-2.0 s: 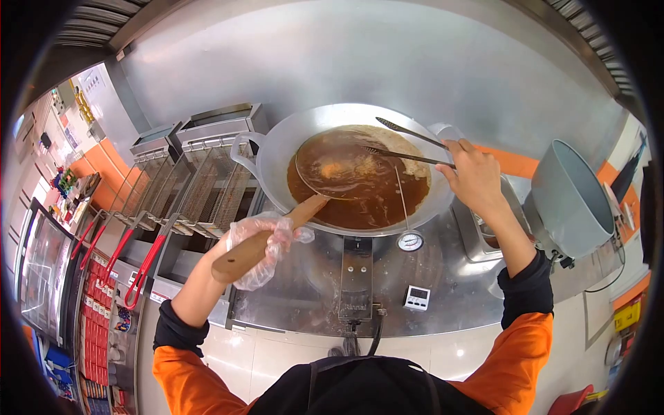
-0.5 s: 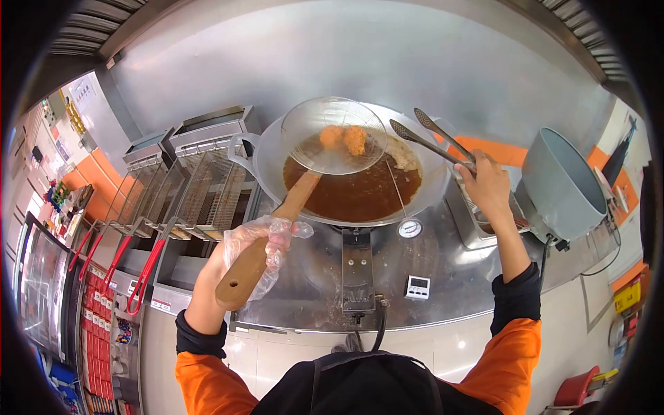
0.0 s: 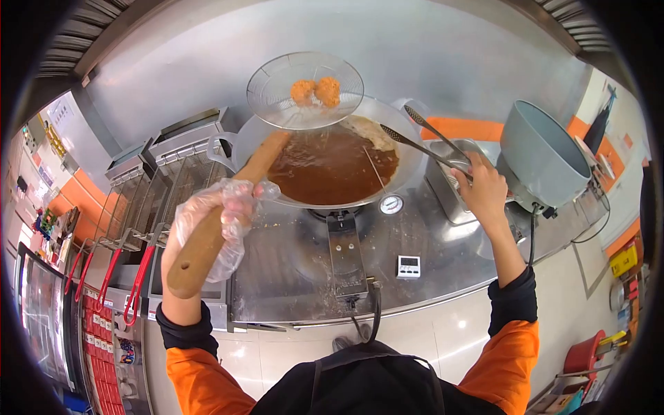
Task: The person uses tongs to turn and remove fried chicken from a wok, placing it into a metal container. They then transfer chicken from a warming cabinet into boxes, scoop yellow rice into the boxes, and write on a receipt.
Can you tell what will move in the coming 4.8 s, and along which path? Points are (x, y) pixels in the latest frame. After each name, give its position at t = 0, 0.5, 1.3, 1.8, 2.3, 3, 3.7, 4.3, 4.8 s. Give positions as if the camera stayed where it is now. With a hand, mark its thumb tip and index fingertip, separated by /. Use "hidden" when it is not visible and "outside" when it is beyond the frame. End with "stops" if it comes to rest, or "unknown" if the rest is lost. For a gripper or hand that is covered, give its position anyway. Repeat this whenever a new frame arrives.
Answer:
wire skimmer with wooden handle: (285, 129) (329, 156) (365, 149) (362, 147) (335, 94) (389, 95) (504, 164) (486, 183) (487, 182)
metal tongs: (431, 142) (449, 154) (460, 146) (443, 154) (461, 117) (497, 117) (542, 141) (508, 165) (504, 172)
small fried chicken piece: (302, 91) (349, 125) (375, 111) (366, 109) (340, 59) (380, 66) (491, 136) (469, 156) (469, 152)
small fried chicken piece: (328, 91) (349, 123) (337, 105) (334, 104) (324, 57) (367, 65) (483, 138) (468, 160) (472, 156)
left hand: (235, 184)/(258, 190) (304, 208)/(324, 210) (395, 211)/(407, 199) (388, 222)/(399, 207) (330, 139)/(364, 136) (431, 117)/(436, 127) (529, 201)/(527, 203) (510, 229)/(508, 233) (505, 234)/(504, 240)
right hand: (456, 171)/(468, 156) (470, 178)/(479, 163) (467, 164)/(473, 158) (456, 171)/(459, 164) (472, 140)/(471, 138) (504, 138)/(499, 136) (549, 160)/(546, 158) (514, 184)/(516, 179) (511, 191)/(512, 187)

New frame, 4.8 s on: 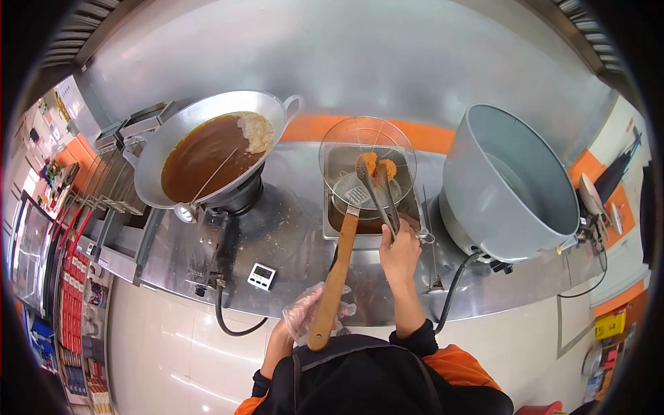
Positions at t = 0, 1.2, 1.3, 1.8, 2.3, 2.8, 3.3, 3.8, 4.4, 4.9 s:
wire skimmer with wooden handle: (354, 206) (352, 205) (353, 202) (350, 205) (330, 232) hidden hidden hidden hidden hidden
metal tongs: (382, 197) (369, 205) (368, 201) (365, 193) (373, 263) hidden hidden hidden hidden hidden
left hand: (322, 285)/(344, 291) (330, 290)/(344, 295) (329, 292)/(343, 297) (312, 308)/(327, 308) (134, 383)/(145, 361) unknown
right hand: (387, 226)/(398, 221) (376, 229)/(392, 222) (374, 228)/(390, 219) (367, 224)/(386, 212) (401, 252)/(413, 233) (87, 369)/(88, 367) unknown

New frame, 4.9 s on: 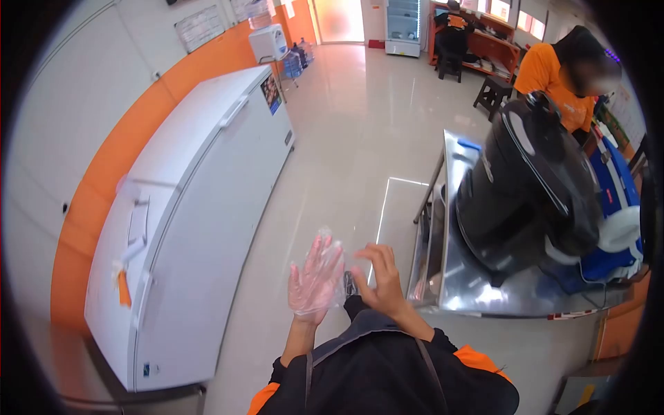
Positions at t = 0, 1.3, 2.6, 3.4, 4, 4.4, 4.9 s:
sliding glass cabinet door: hidden hidden (639, 264) (639, 264) (639, 241) (637, 211) (636, 204)
left hand: (289, 264)/(318, 236) (457, 63)/(466, 63) (571, 79)/(578, 85) (635, 169)/(637, 175) unknown
right hand: (349, 273)/(353, 258) (451, 67)/(449, 69) (569, 100)/(571, 102) (610, 163)/(610, 165) (639, 190)/(639, 191) unknown

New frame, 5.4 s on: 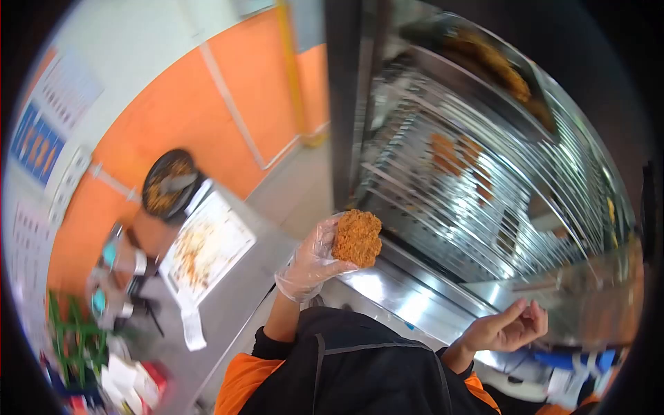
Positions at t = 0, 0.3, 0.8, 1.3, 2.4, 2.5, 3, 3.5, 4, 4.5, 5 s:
round fried chicken piece: (357, 239) (253, 285) (144, 375) (142, 382) stops
left hand: (362, 268)/(352, 216) (268, 308)/(235, 273) (156, 374)/(141, 377) (152, 383)/(140, 384) (147, 391)/(144, 389) (144, 391)/(142, 388) (168, 319)/(161, 306) (440, 177)/(430, 163) (436, 157)/(428, 147) (437, 153)/(430, 141) (496, 190)/(492, 177)
right hand: (527, 298)/(535, 300) (428, 268)/(434, 264) (238, 279)/(237, 271) (178, 305)/(177, 298) (173, 320)/(169, 312) (177, 319)/(174, 311) (392, 313)/(404, 308) (501, 306)/(514, 303) (517, 301)/(524, 298) (518, 299)/(521, 295) (516, 298)/(520, 293)

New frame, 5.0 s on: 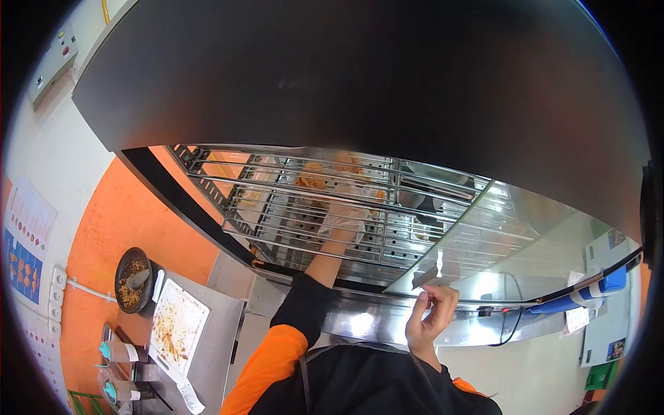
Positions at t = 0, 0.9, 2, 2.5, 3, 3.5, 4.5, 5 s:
sliding glass cabinet door: (482, 244) (445, 223) hidden hidden (169, 389) stops
triangular fried chicken piece: (361, 194) (296, 268) hidden outside hidden hidden outside outside
left hand: (366, 194)/(362, 183) (280, 281)/(277, 263) unknown
right hand: (425, 292)/(426, 286) (373, 298)/(371, 283) (206, 278)/(213, 255) (152, 355)/(142, 346) (188, 395)/(180, 386) (199, 402)/(194, 393) (187, 406)/(185, 401) (192, 400)/(185, 389)

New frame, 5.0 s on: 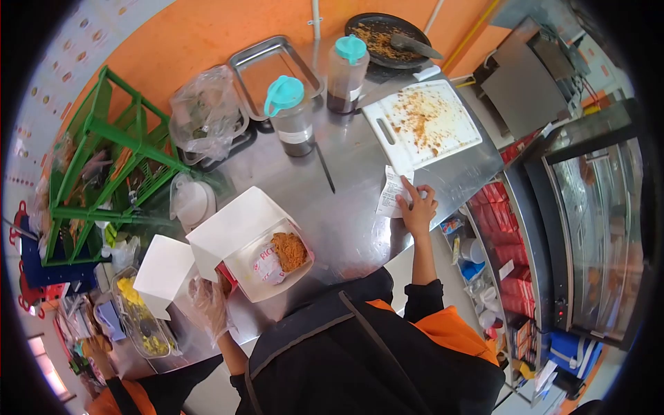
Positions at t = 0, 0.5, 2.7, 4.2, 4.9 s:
paper receipt: (394, 193) (396, 192) (377, 214) stops
clear plastic cover: (143, 316) (143, 316) (143, 316) (104, 282) (103, 280)
left hand: (216, 280)/(207, 273) (207, 278)/(202, 275) (154, 379)/(150, 373) (129, 342)/(136, 339) (120, 320)/(113, 318)
right hand: (399, 199)/(406, 181) (412, 197)/(419, 183) (197, 355)/(190, 345) (86, 278)/(86, 276) (150, 335)/(150, 329)

